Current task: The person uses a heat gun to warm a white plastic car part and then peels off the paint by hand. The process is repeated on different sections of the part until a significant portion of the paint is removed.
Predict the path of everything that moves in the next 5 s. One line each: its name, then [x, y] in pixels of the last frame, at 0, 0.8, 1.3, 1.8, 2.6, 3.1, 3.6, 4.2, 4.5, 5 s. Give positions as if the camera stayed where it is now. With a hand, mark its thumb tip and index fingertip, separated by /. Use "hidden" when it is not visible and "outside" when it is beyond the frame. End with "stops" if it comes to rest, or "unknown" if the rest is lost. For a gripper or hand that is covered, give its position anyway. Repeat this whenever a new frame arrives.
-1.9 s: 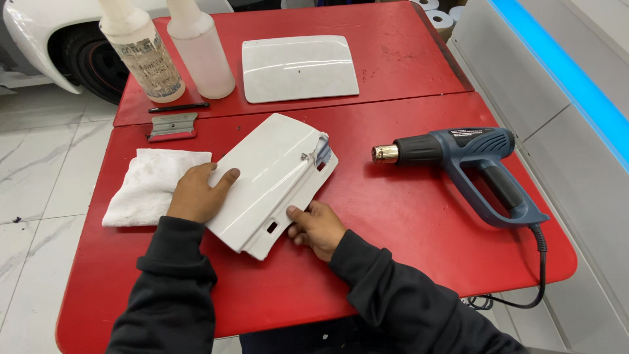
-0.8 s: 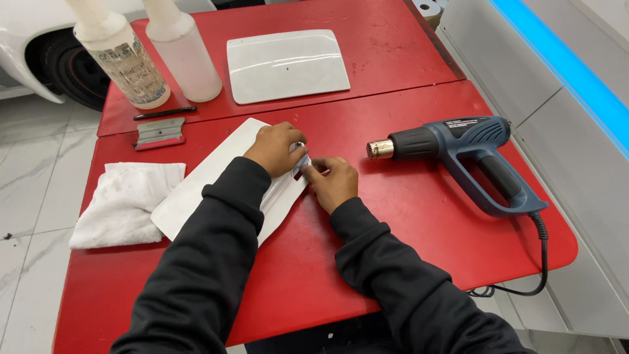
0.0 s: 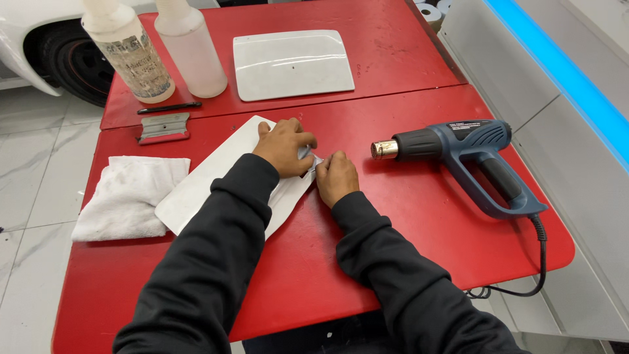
white plastic car panel with slotted edge: [239, 183] [240, 177] [234, 167] [238, 166] [236, 163] [234, 170] [238, 176] [239, 176] stops
crumpled strip of white paint: hidden hidden hidden hidden [320, 170] [319, 165] [319, 175] [323, 181] [327, 178] [332, 161]
left hand: [311, 158]/[311, 150] [323, 147]/[326, 147] [327, 141]/[309, 139] [332, 152]/[305, 140] [331, 137]/[304, 139] [329, 137]/[307, 141] [332, 148]/[314, 148] [331, 143]/[314, 143] [328, 135]/[313, 137] [327, 109]/[310, 117]
right hand: [326, 162]/[330, 167] [318, 158]/[316, 160] [323, 152]/[318, 155] [322, 160]/[319, 168] [321, 166]/[321, 176] [329, 168]/[316, 162] [328, 180]/[324, 181] [333, 187]/[327, 192] [336, 184]/[326, 191] [309, 170]/[325, 159]

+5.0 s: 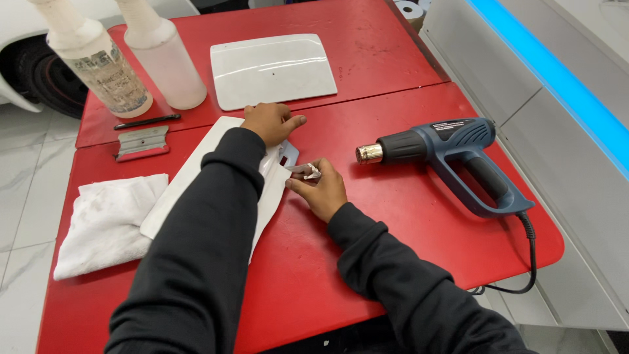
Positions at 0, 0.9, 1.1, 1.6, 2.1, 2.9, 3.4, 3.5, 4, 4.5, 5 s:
white plastic car panel with slotted edge: [219, 187] [224, 195] [225, 195] [226, 197] [213, 192] [211, 197] [212, 196] [212, 196] [210, 197] stops
blue heat gun: [452, 148] [452, 148] [452, 148] [452, 148] [452, 148] [452, 148] [452, 148] [452, 148] [452, 148] [453, 155] [417, 150]
crumpled strip of white paint: [312, 172] [304, 188] [306, 193] [310, 193] [294, 223] [309, 144] [340, 125] [346, 122] stops
left hand: [305, 117]/[289, 126] [287, 154]/[278, 127] [286, 155]/[278, 127] [285, 156]/[277, 128] [262, 136]/[251, 124] [268, 152]/[251, 136] [256, 143]/[254, 146] [254, 143]/[253, 147] [251, 138]/[257, 132] [248, 142]/[233, 145] [214, 168]/[209, 172]
right hand: [290, 182]/[306, 169] [307, 190]/[304, 186] [307, 195]/[305, 193] [301, 192]/[306, 195] [285, 227]/[288, 200] [317, 155]/[316, 148] [318, 125]/[318, 115] [292, 145]/[295, 135] [355, 113]/[359, 102] [474, 192]/[485, 196] [457, 215]/[460, 192]

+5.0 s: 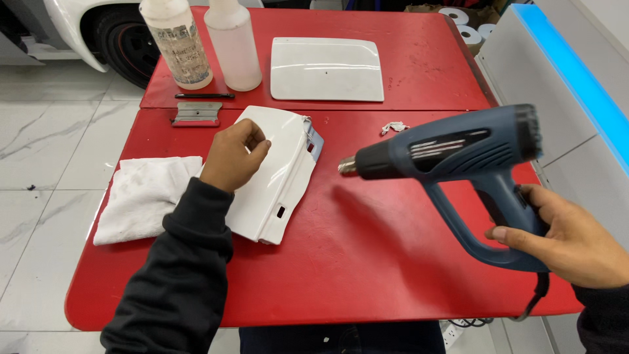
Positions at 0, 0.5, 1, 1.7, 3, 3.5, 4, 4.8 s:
white plastic car panel with slotted edge: [258, 173] [252, 172] [253, 172] [263, 180] [294, 188] [291, 174] [295, 172] [297, 171]
blue heat gun: [462, 162] [412, 136] [371, 74] [375, 53] [415, 66] [393, 51] [451, 110] [452, 60]
left hand: [265, 143]/[260, 145] [246, 160]/[238, 153] [227, 158]/[206, 157] [211, 142]/[208, 173] [291, 236]/[295, 167] [301, 251]/[308, 173] [283, 178]/[269, 149] [277, 166]/[268, 146]
right hand: [491, 232]/[498, 212] [457, 203]/[467, 165] [427, 136]/[431, 103] [444, 108]/[455, 96] [484, 121]/[487, 81] [464, 105]/[463, 78] [527, 188]/[535, 123] [510, 121]/[506, 112]

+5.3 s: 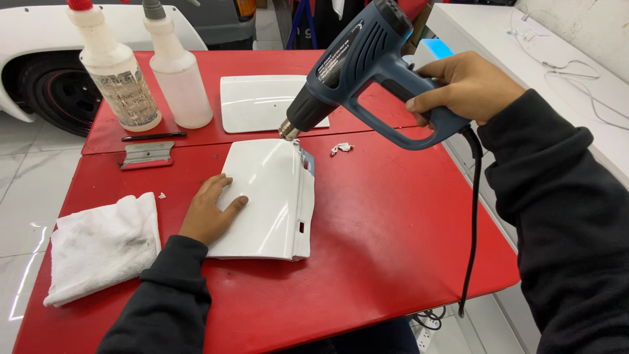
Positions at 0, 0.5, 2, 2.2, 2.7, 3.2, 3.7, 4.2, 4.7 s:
blue heat gun: [361, 69] [384, 101] [355, 82] [362, 86] [397, 128] [363, 106] [343, 76] [371, 103] [397, 131]
left hand: [244, 198]/[231, 180] [242, 196]/[229, 181] [235, 194]/[228, 183] [235, 194]/[229, 184] [234, 194]/[229, 184] stops
right hand: [407, 107]/[411, 105] [447, 150]/[449, 148] [410, 108]/[408, 94] [430, 115]/[420, 93] [472, 183]/[469, 144] [434, 158]/[421, 134] [397, 118]/[400, 110] [433, 154]/[432, 144] [466, 190]/[455, 161]

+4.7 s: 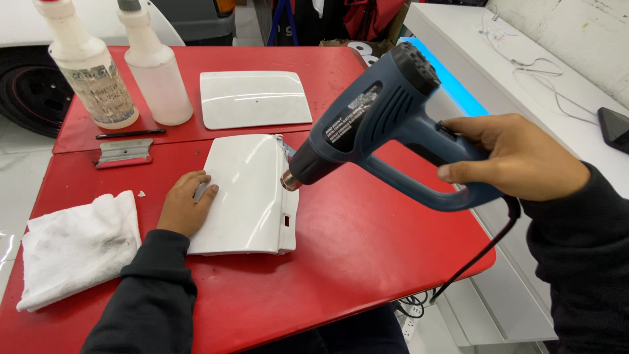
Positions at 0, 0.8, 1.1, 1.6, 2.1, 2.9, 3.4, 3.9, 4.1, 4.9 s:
blue heat gun: [376, 120] [340, 82] [373, 108] [378, 126] [320, 81] [407, 134] [410, 168] [408, 166] stops
left hand: [214, 188]/[210, 179] [216, 185]/[209, 179] [213, 188]/[209, 178] [213, 187]/[209, 178] [212, 185]/[208, 179] [212, 188]/[209, 178] [215, 186]/[210, 177] [232, 186]/[220, 171] [256, 183]/[244, 165] [280, 203]/[257, 177]
right hand: [441, 174]/[431, 147] [394, 130]/[386, 100] [429, 161]/[422, 135] [430, 177]/[424, 151] [366, 129]/[361, 104] [442, 182]/[437, 161] [430, 192]/[424, 193] [417, 173]/[438, 178] [324, 169]/[324, 166] [287, 147]/[291, 149]

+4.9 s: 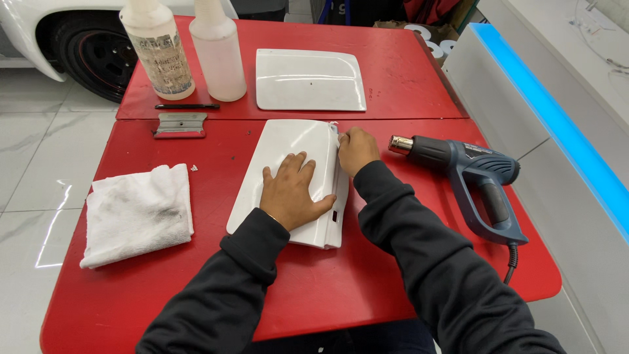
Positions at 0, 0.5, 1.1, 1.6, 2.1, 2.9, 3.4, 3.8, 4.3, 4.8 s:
right hand: [344, 135]/[346, 137] [342, 135]/[338, 139] [321, 145]/[331, 131] [326, 141]/[333, 133] [326, 145]/[335, 137] [350, 153]/[351, 159] [343, 152]/[344, 157] [342, 167]/[348, 162] [339, 157]/[344, 167] [317, 172]/[328, 164]

